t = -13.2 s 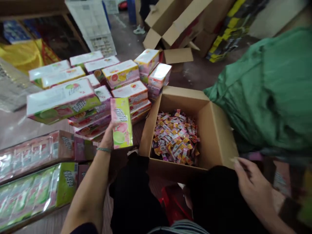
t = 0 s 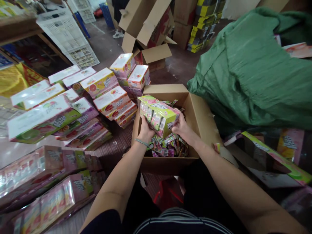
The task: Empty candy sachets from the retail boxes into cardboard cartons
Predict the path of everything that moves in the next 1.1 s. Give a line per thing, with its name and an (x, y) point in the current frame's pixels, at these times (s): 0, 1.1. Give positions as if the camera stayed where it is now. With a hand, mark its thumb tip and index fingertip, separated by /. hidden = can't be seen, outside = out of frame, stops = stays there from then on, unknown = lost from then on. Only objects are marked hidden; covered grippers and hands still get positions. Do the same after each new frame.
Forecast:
green and pink candy retail box: (159, 115) (175, 110)
left hand: (144, 114)/(153, 111) (139, 104)/(153, 102)
right hand: (166, 125)/(172, 110) (199, 103)/(191, 96)

